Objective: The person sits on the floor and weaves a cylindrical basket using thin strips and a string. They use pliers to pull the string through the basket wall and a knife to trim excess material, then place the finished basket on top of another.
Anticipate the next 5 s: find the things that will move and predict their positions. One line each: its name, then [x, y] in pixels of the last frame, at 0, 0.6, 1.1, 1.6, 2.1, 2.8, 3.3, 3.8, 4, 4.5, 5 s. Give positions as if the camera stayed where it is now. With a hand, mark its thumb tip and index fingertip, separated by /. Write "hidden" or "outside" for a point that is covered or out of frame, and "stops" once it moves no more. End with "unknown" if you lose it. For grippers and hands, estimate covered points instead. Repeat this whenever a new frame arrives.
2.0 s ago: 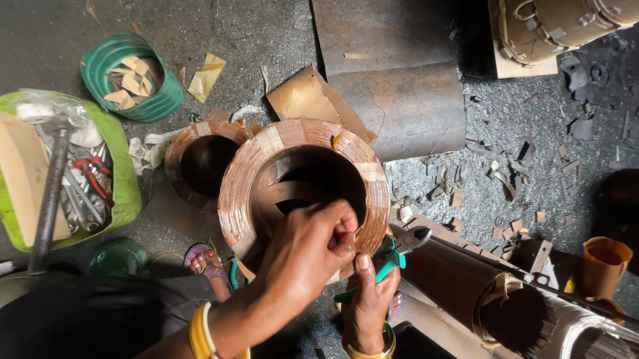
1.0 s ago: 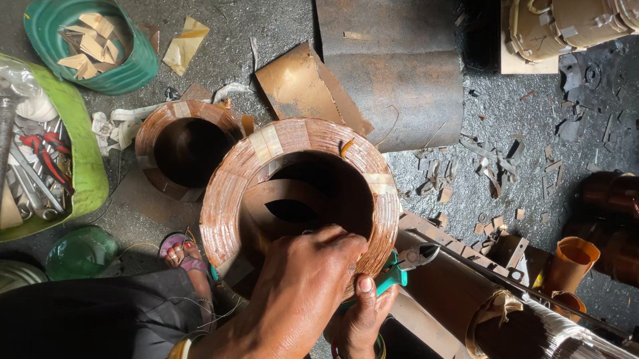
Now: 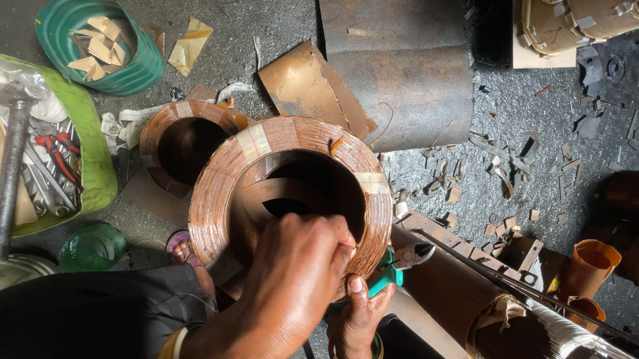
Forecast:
large copper wire coil: [290, 205] [283, 203] [278, 213] [280, 211] [275, 239] [283, 248] [283, 241] [275, 266] [272, 270] [272, 276] [292, 243]
green-handled cutting pliers: [392, 269] [376, 254] [372, 250] [370, 242] [376, 241] [392, 320] [382, 315] [371, 311] stops
thin wire strand: hidden hidden [351, 243] [369, 286] [427, 271] [427, 271] [347, 328] [369, 312] [368, 308] [371, 290] [376, 264]
left hand: [352, 245]/[348, 242] [371, 277]/[347, 234] [340, 265]/[328, 266] [344, 293]/[361, 286] [263, 318]/[278, 287] [298, 339]/[278, 301] [297, 331]/[270, 300] [289, 341]/[307, 327] [288, 344]/[301, 330] [263, 349]/[286, 330] [267, 309]/[259, 292]
right hand: [354, 276]/[376, 251] [340, 266]/[348, 250] [337, 263]/[350, 240] [342, 258]/[355, 231] [352, 264]/[364, 250] [358, 313]/[363, 300] [385, 354]/[366, 358] [439, 317]/[412, 312] [435, 303]/[408, 296] outside/[363, 358] outside/[339, 354]

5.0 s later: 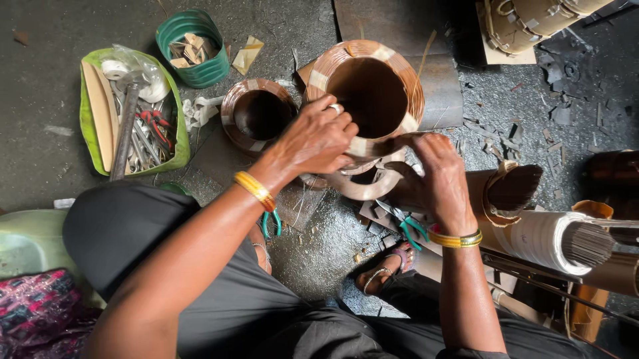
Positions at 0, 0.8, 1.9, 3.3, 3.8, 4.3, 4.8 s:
large copper wire coil: [364, 99] [357, 98] [368, 100] [352, 103] stops
thin wire strand: [424, 58] hidden hidden [428, 84] [417, 83] [416, 92] [438, 92]
left hand: [345, 156]/[343, 137] [367, 167]/[370, 119] [416, 118]/[416, 109] [396, 83]/[409, 89] [393, 81]/[403, 87] [387, 85]/[395, 88] [416, 95]/[424, 98]
right hand: [404, 162]/[404, 144] [436, 178]/[424, 171] [531, 163]/[520, 160] [424, 113]/[423, 108] [409, 124]/[411, 116] [410, 123]/[414, 121] [416, 123]/[420, 121]

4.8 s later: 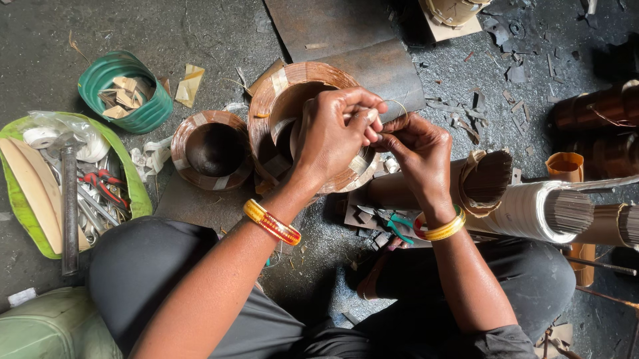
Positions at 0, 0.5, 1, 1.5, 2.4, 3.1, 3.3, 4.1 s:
thin wire strand: [395, 103] [393, 99] [387, 98] [391, 103] [391, 104] [378, 150] [374, 164] [374, 163]
left hand: [374, 109]/[383, 111] [368, 108]/[380, 107] [363, 107]/[374, 107] [373, 114]/[375, 126] [370, 115]/[373, 123] [360, 154]/[349, 136] [341, 194]/[335, 165] [344, 188]/[335, 165]
right hand: [381, 135]/[385, 132] [380, 133]/[382, 132] [373, 138]/[376, 131] [376, 143]/[381, 140] [373, 154]/[374, 150] [381, 152]/[377, 146] [393, 142]/[386, 152] [387, 140]/[380, 151]

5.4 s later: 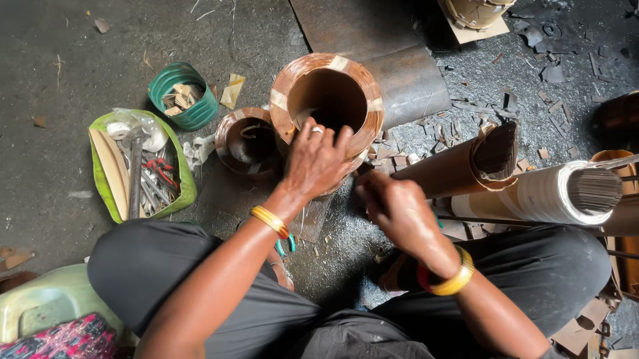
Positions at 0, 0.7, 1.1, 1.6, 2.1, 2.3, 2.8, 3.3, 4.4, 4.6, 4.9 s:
thin wire strand: [366, 163] [379, 181] [428, 182] [356, 129] [398, 69] [399, 68] [404, 114] [376, 110] [416, 143] [415, 143] [417, 151]
left hand: [350, 163]/[343, 132] [359, 163]/[330, 138] [388, 161]/[397, 151] [360, 107]/[367, 107] [360, 107]/[363, 111] [361, 107]/[364, 112] [372, 116]/[368, 107] [353, 117]/[350, 103] [270, 174]/[263, 170] [274, 145]/[257, 140] [331, 127]/[330, 125]
right hand: [363, 191]/[363, 189] [413, 213]/[408, 201] [506, 218]/[493, 201] [469, 176]/[462, 179] [390, 133]/[386, 131] [388, 130]/[384, 130] [380, 126]/[379, 121] [378, 137]/[384, 132] [373, 137]/[381, 129] [369, 140]/[375, 134] [366, 144]/[371, 141]

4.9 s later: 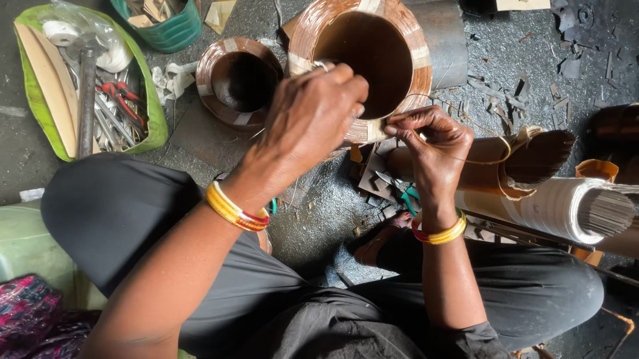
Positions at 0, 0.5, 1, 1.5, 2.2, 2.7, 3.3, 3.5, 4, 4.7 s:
thin wire strand: [449, 152] [444, 96] [437, 82] [414, 93] [339, 134] [242, 189] [342, 143] [345, 142] [335, 143] [304, 156]
left hand: [355, 100]/[355, 98] [361, 126]/[360, 122] [362, 125]/[356, 124] [290, 147]/[309, 127] [303, 151]/[310, 147] [97, 266]/[127, 238] [340, 158]/[339, 150] [325, 165]/[339, 155] [308, 157]/[318, 155] [261, 217]/[272, 211]
right hand: [389, 128]/[397, 127] [385, 134]/[392, 130] [373, 137]/[384, 130] [452, 106]/[442, 118] [445, 97]/[436, 97] [376, 138]/[384, 128] [385, 140]/[388, 132] [386, 131]/[390, 121] [383, 132]/[396, 119] [385, 133]/[387, 110]

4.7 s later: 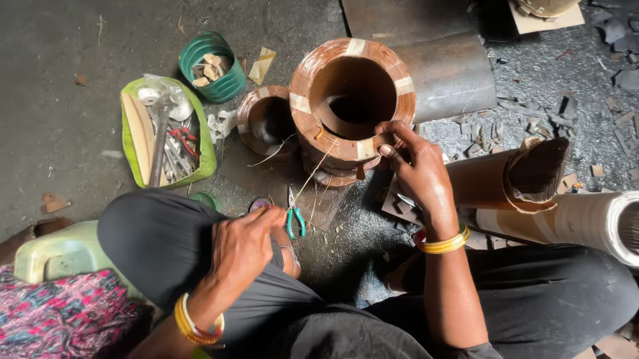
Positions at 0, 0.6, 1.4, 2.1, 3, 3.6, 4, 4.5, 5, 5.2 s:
green-handled cutting pliers: [435, 221] [435, 221] [431, 216] [396, 244] stops
thin metal knife blade: [406, 200] [406, 200] [406, 200] [420, 208] [419, 192] [356, 173] [344, 211] [329, 258] [344, 173] hidden
thin wire strand: [313, 175] [305, 172] [305, 172] [362, 181] [356, 171] [348, 197] [329, 217] [319, 218] [314, 223] [315, 227]
left hand: [270, 225]/[279, 220] [293, 118]/[312, 100] [358, 165]/[346, 140] [362, 183]/[373, 174] [345, 190]/[356, 174] [340, 231]/[349, 234] [316, 271]/[326, 277] [304, 294]/[315, 297] [297, 307]/[309, 308] [291, 316]/[305, 322]
right hand: [380, 149]/[380, 130] [360, 134]/[423, 103] [422, 218]/[434, 217] [416, 226]/[423, 216] [427, 211]/[425, 204] [390, 200]/[387, 191] [369, 240]/[361, 227] [369, 271]/[364, 262] [387, 201]/[380, 191] [347, 301]/[341, 286]

